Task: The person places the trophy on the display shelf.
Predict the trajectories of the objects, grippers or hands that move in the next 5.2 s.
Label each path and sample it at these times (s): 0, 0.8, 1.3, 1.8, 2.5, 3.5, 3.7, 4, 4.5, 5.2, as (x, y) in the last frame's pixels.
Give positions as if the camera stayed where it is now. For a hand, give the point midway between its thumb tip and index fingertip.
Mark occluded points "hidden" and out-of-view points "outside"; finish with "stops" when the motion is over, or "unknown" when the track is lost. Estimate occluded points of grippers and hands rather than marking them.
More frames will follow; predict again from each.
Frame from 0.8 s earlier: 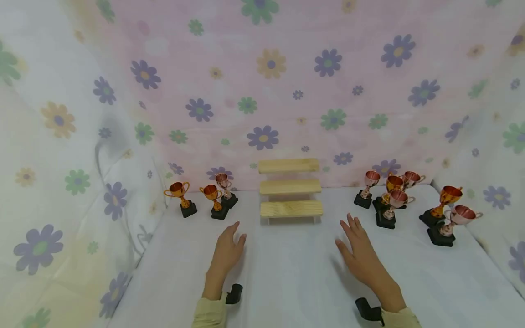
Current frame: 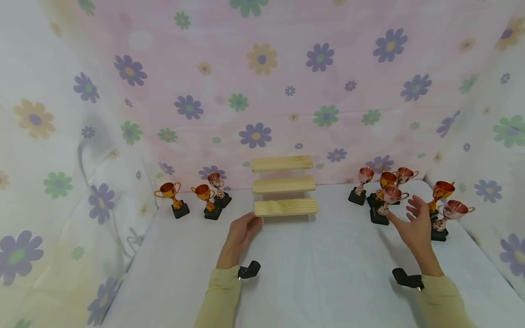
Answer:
rose-copper trophy with black base: (386, 206) (386, 205) (380, 210) (343, 206) (286, 163) (261, 147) stops
right hand: (395, 203) (386, 196) (378, 202) (340, 200) (282, 157) (254, 136) (253, 136) (255, 141) (291, 164) (347, 195)

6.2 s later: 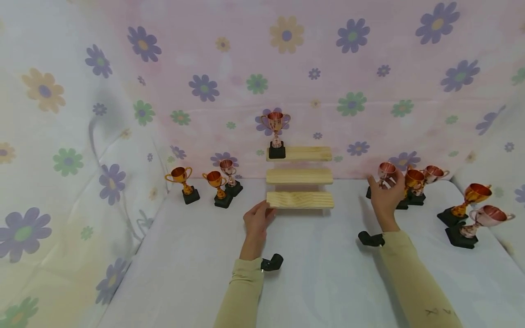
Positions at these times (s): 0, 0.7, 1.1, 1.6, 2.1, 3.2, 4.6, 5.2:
rose-copper trophy with black base: (382, 179) (372, 180) (367, 184) (356, 185) (344, 178) (302, 136) stops
right hand: (376, 170) (368, 169) (363, 170) (352, 173) (341, 167) (298, 123) (301, 133) (379, 155)

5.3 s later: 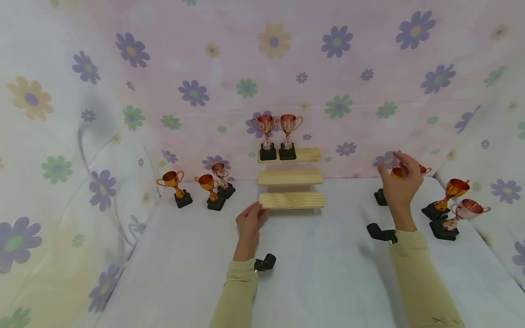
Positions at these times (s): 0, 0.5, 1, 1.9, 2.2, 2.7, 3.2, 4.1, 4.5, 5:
gold trophy with black base: (393, 185) (393, 185) (392, 186) (381, 187) (365, 191) (348, 196) (339, 190) (324, 160) (318, 143) (313, 136)
right hand: (379, 158) (400, 176) (392, 175) (378, 176) (362, 183) (344, 187) (335, 183) (322, 152) (317, 134) (311, 125)

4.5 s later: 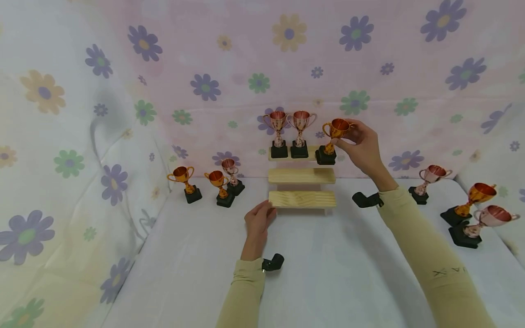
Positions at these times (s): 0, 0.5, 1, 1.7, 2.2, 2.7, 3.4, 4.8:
gold trophy with black base: (332, 141) (327, 134) stops
right hand: (331, 132) (324, 123) (320, 123) (318, 127) (336, 142) (343, 162) (362, 184) (427, 173)

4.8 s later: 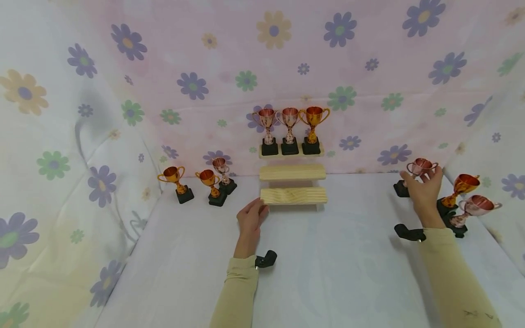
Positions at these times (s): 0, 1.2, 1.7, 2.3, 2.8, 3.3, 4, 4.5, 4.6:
rose-copper trophy with black base: (413, 177) (385, 185) (349, 175) (293, 156) (274, 156) (269, 157) stops
right hand: (414, 167) (381, 174) (347, 165) (290, 143) (269, 142) (263, 144) (263, 148) (271, 152) (284, 157)

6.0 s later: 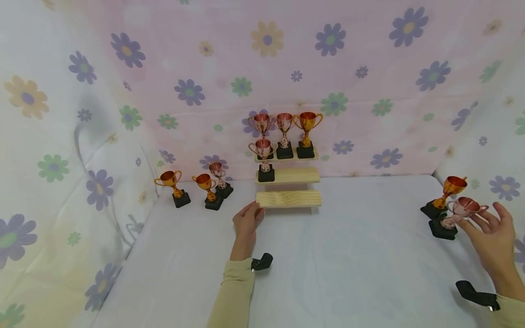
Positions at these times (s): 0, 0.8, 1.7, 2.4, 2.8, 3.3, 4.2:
rose-copper trophy with black base: (454, 218) (436, 225) (342, 209) (302, 173) (289, 161) stops
right hand: (472, 209) (439, 214) (343, 203) (301, 164) (287, 151) (282, 149) (284, 155)

